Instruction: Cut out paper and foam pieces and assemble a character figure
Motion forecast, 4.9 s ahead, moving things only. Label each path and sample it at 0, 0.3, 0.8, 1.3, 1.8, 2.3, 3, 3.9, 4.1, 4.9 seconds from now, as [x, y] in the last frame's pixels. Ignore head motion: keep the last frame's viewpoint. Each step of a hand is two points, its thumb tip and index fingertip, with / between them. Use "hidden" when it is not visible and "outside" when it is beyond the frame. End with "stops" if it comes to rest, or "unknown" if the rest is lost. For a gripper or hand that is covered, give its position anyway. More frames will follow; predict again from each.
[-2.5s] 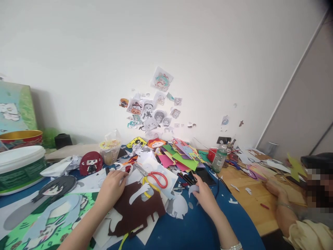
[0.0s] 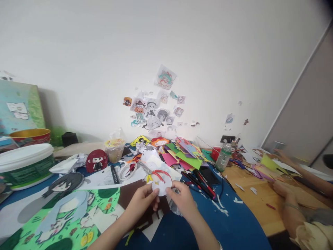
grey hair-shaped paper cutout: [162, 187] [162, 190] [158, 189] [157, 189] [157, 190] [157, 190] [158, 191] [159, 188] [157, 188] [151, 203]
left hand: [161, 187]/[158, 197] [163, 191]/[156, 202] [162, 189]/[160, 200] [159, 192]/[154, 204] [158, 193]/[152, 206] [157, 193]/[155, 204] [157, 193]/[157, 203] [156, 186]/[155, 196] [153, 184]/[154, 196] [140, 194]/[139, 195]
right hand: [168, 186]/[167, 189] [174, 181]/[172, 187] [165, 189]/[161, 192] [165, 191]/[161, 196] [165, 192]/[160, 196] [166, 191]/[159, 193] [165, 193]/[158, 194] [197, 191]/[193, 181] [166, 191]/[161, 193] [159, 194]/[161, 201]

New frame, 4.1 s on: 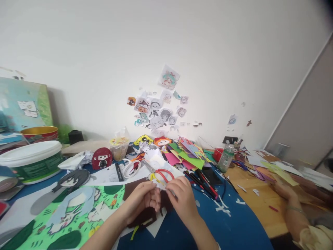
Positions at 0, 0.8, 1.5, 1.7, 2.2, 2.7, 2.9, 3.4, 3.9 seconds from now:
grey hair-shaped paper cutout: [161, 186] [155, 200] [140, 202] [138, 204] [136, 205] [139, 206] [140, 204] [148, 173] [142, 165]
dark brown foam sheet: [145, 205] [145, 205] [145, 205] [145, 205] [145, 205] [145, 205] [145, 205] [145, 165] [142, 156]
left hand: [158, 181]/[159, 193] [144, 191]/[143, 193] [121, 175]/[126, 172] [121, 176]/[125, 175] [131, 207]/[139, 180] [137, 206]/[144, 180] [130, 206]/[138, 176] [137, 177]/[131, 167] [143, 161]/[140, 159]
right hand: [170, 188]/[166, 191] [163, 191]/[165, 198] [146, 191]/[146, 197] [145, 192]/[143, 199] [141, 198]/[140, 195] [153, 204]/[144, 198] [158, 196]/[154, 190] [164, 165]/[162, 157] [163, 159]/[162, 154]

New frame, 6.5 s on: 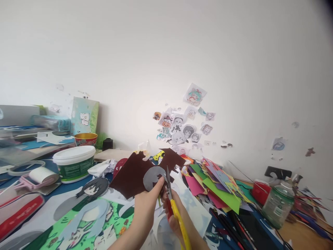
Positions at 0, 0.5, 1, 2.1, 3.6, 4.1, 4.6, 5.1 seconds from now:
dark brown foam sheet: hidden hidden [144, 174] [143, 175] [150, 168] [153, 168] [155, 168] [158, 170]
right hand: [166, 220]/[162, 194] [173, 217]/[160, 199] [174, 217]/[163, 198] [171, 221]/[158, 200] [178, 219]/[165, 197] [177, 217]/[165, 198] [179, 215]/[169, 202] [178, 217]/[171, 207]

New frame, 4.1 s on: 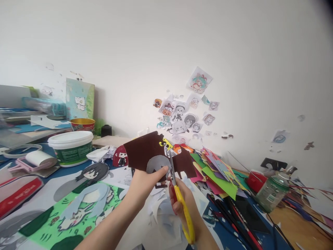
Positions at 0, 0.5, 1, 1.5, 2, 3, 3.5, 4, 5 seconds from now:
grey hair-shaped paper cutout: [158, 166] [158, 167] [159, 170] [159, 171] [157, 173] [171, 161] [152, 167] [155, 168] [151, 166]
dark brown foam sheet: [153, 155] [155, 155] [159, 157] [160, 158] [160, 159] [176, 150] [161, 158] stops
red and yellow scissors: [175, 187] [177, 187] [176, 188] [178, 188] [177, 189] [186, 183] [170, 190] stops
left hand: [168, 166]/[162, 172] [170, 169]/[163, 169] [170, 172]/[163, 166] [170, 174]/[164, 166] [168, 179]/[165, 170] [175, 195]/[169, 203] [161, 167]/[157, 165] [163, 170]/[159, 167] [161, 167]/[158, 164]
right hand: [178, 204]/[165, 184] [179, 201]/[168, 188] [179, 203]/[170, 193] [172, 200]/[172, 194] [174, 186]/[176, 199] [190, 185]/[180, 188] [169, 202]/[163, 191] [171, 200]/[162, 184] [168, 203]/[162, 190]

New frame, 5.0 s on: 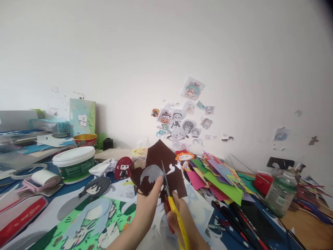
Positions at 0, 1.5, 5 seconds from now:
grey hair-shaped paper cutout: [151, 176] [159, 176] [160, 184]
dark brown foam sheet: [160, 167] [171, 168] [173, 184]
left hand: [160, 176]/[158, 173] [167, 176]/[165, 175] [166, 177]/[161, 184]
right hand: [168, 213]/[163, 200] [175, 208]/[165, 196] unknown

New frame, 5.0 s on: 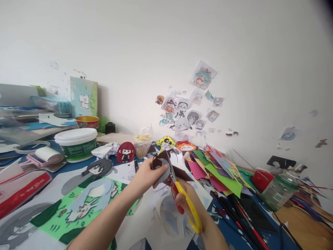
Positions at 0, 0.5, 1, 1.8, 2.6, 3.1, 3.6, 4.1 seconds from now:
dark brown foam sheet: [176, 172] [172, 172] [169, 170] [164, 166] [167, 164] [167, 166] stops
left hand: [169, 164]/[164, 171] [168, 169]/[166, 172] [167, 166]/[165, 169] [167, 165]/[164, 168] [170, 164]/[168, 165] [169, 166]/[168, 167] [168, 165]/[168, 168] [168, 167]/[169, 172]

